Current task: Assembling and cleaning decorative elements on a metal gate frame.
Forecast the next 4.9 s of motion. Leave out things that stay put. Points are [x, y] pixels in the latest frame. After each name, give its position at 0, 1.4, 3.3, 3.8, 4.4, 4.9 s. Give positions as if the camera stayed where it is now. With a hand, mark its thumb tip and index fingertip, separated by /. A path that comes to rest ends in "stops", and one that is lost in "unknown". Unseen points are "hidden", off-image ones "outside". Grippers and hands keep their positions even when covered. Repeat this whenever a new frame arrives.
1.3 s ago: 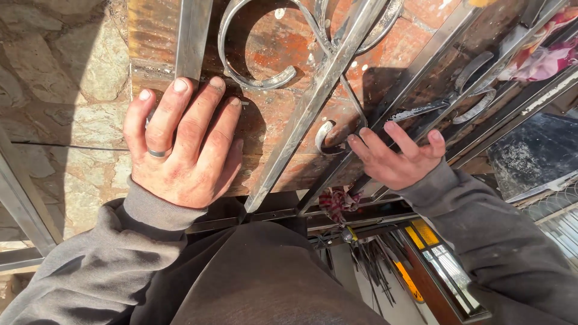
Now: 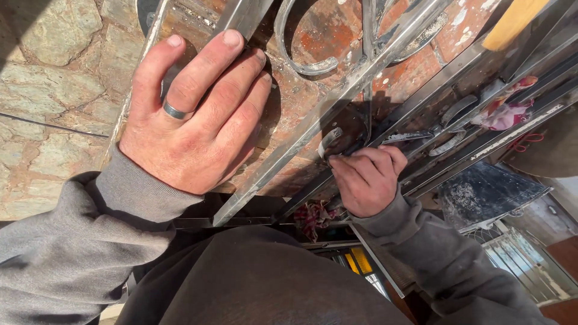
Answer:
curled metal scroll ornament: [367, 95] [363, 108] [372, 115] [381, 109] [361, 116] [376, 100]
left hand: [246, 117]/[254, 78] [255, 128]/[240, 105] unknown
right hand: [340, 166]/[336, 159] [363, 152]/[346, 141] [383, 147]/[364, 136] [395, 136]/[373, 129] [369, 147]/[354, 132] [385, 139]/[368, 128]

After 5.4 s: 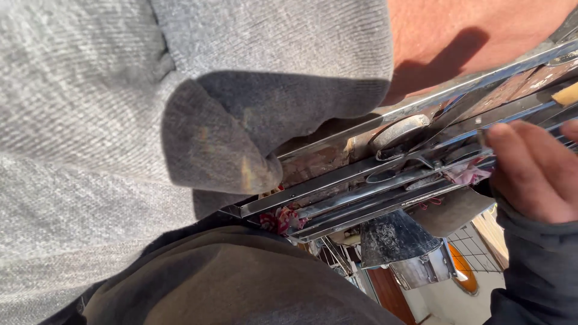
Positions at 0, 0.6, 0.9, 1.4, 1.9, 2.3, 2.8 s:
left hand: [289, 45]/[294, 15] [286, 44]/[289, 15] [285, 47]/[289, 20] [280, 43]/[281, 15] [284, 38]/[287, 10] [282, 43]/[284, 16] [269, 46]/[269, 19]
right hand: [476, 154]/[456, 136] [456, 149]/[446, 128] [449, 149]/[436, 129] [436, 151]/[427, 134] [431, 150]/[422, 134] [448, 155]/[440, 133] [437, 158]/[427, 138]

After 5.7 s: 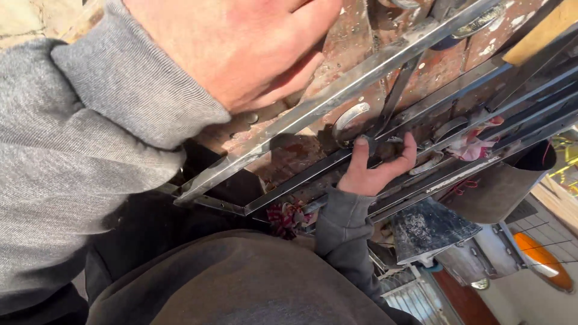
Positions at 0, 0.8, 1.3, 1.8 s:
curled metal scroll ornament: [397, 90] [390, 100] [384, 100] [380, 103]
left hand: [330, 49]/[332, 3] [348, 13]/outside [344, 20]/outside [338, 21]/outside
right hand: [361, 141]/[408, 136] [374, 133]/[403, 135] [376, 126]/[395, 138] [371, 125]/[387, 141]

